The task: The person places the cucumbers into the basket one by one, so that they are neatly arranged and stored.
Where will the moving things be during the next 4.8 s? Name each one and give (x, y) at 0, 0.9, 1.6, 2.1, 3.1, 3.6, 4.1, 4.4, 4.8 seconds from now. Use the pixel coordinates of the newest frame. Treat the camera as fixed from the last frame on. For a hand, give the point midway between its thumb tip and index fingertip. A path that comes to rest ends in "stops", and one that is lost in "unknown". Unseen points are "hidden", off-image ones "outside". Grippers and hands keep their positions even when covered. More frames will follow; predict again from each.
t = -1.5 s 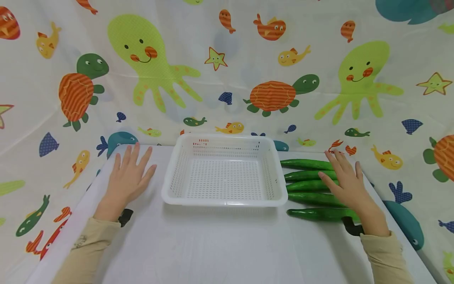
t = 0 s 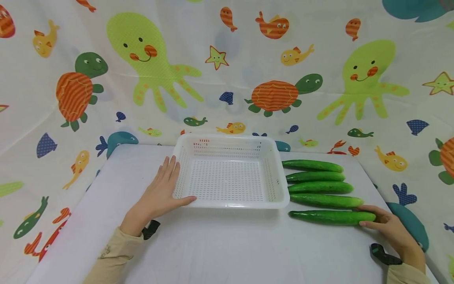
green cucumber: (333, 217) (336, 214) (343, 204) (339, 171) (246, 120) (225, 142) (225, 154) (224, 158) (225, 159)
right hand: (356, 215) (369, 212) (381, 203) (379, 174) (278, 118) (248, 135) (245, 145) (246, 147) (251, 141)

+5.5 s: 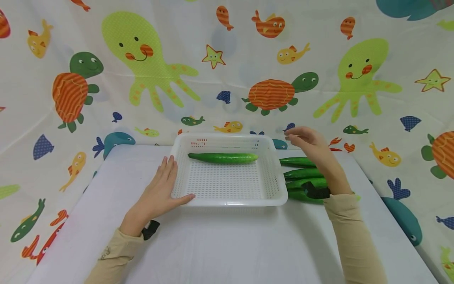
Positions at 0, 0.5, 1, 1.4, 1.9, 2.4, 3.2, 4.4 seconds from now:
green cucumber: (317, 197) (317, 197) (317, 197) (317, 197) (323, 197) (324, 198) (329, 192) (304, 152)
right hand: (285, 135) (344, 154) (356, 179) (348, 189) (340, 197) (340, 199) (351, 196) (331, 157)

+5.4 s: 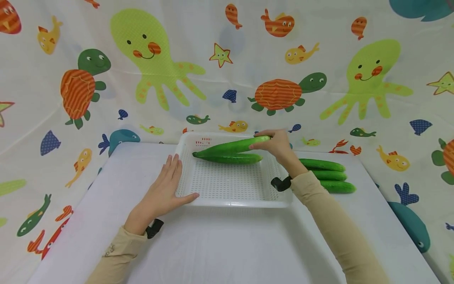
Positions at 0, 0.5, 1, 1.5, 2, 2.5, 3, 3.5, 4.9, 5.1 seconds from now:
green cucumber: (231, 147) (227, 158) (227, 166) stops
right hand: (248, 141) (242, 153) (245, 161) (247, 155) (269, 137) (319, 136) (360, 154) (346, 173) (341, 190) (345, 188)

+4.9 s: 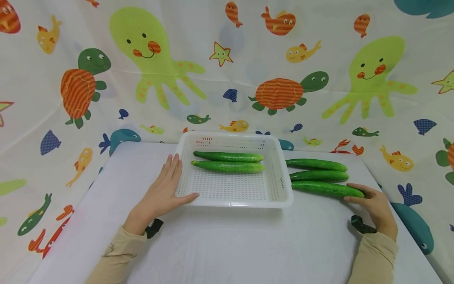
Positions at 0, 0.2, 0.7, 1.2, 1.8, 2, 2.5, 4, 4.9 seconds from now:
green cucumber: (328, 189) (330, 187) (335, 183) (339, 168) (322, 146) (306, 144) (246, 160) (228, 177) (228, 180)
right hand: (343, 190) (347, 189) (357, 185) (368, 174) (350, 154) (333, 152) (278, 162) (248, 175) (255, 171)

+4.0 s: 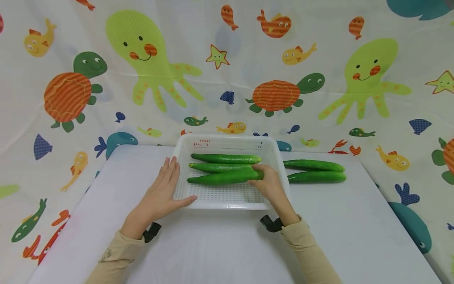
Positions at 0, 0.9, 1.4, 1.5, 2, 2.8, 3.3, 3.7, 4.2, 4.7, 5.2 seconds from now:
green cucumber: (317, 177) (317, 177) (317, 177) (317, 177) (317, 177) (317, 178) (320, 182) (322, 182) (326, 179) (333, 167) (324, 148)
right hand: (246, 175) (253, 170) (311, 154) (327, 152) (346, 159) (331, 178) (333, 186) (336, 186) (344, 184) (357, 174) (352, 157)

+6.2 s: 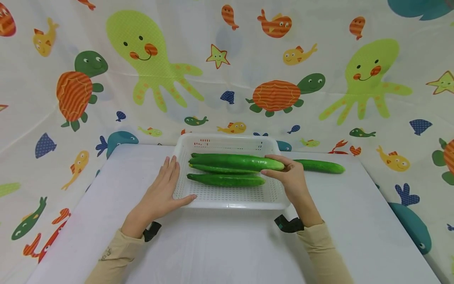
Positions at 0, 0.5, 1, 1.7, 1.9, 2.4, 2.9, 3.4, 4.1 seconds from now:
green cucumber: (237, 162) (231, 177) (228, 182) (231, 190) stops
right hand: (261, 164) (246, 175) (246, 181) (251, 173) (259, 167) (315, 138) (346, 143) (335, 161) (328, 171)

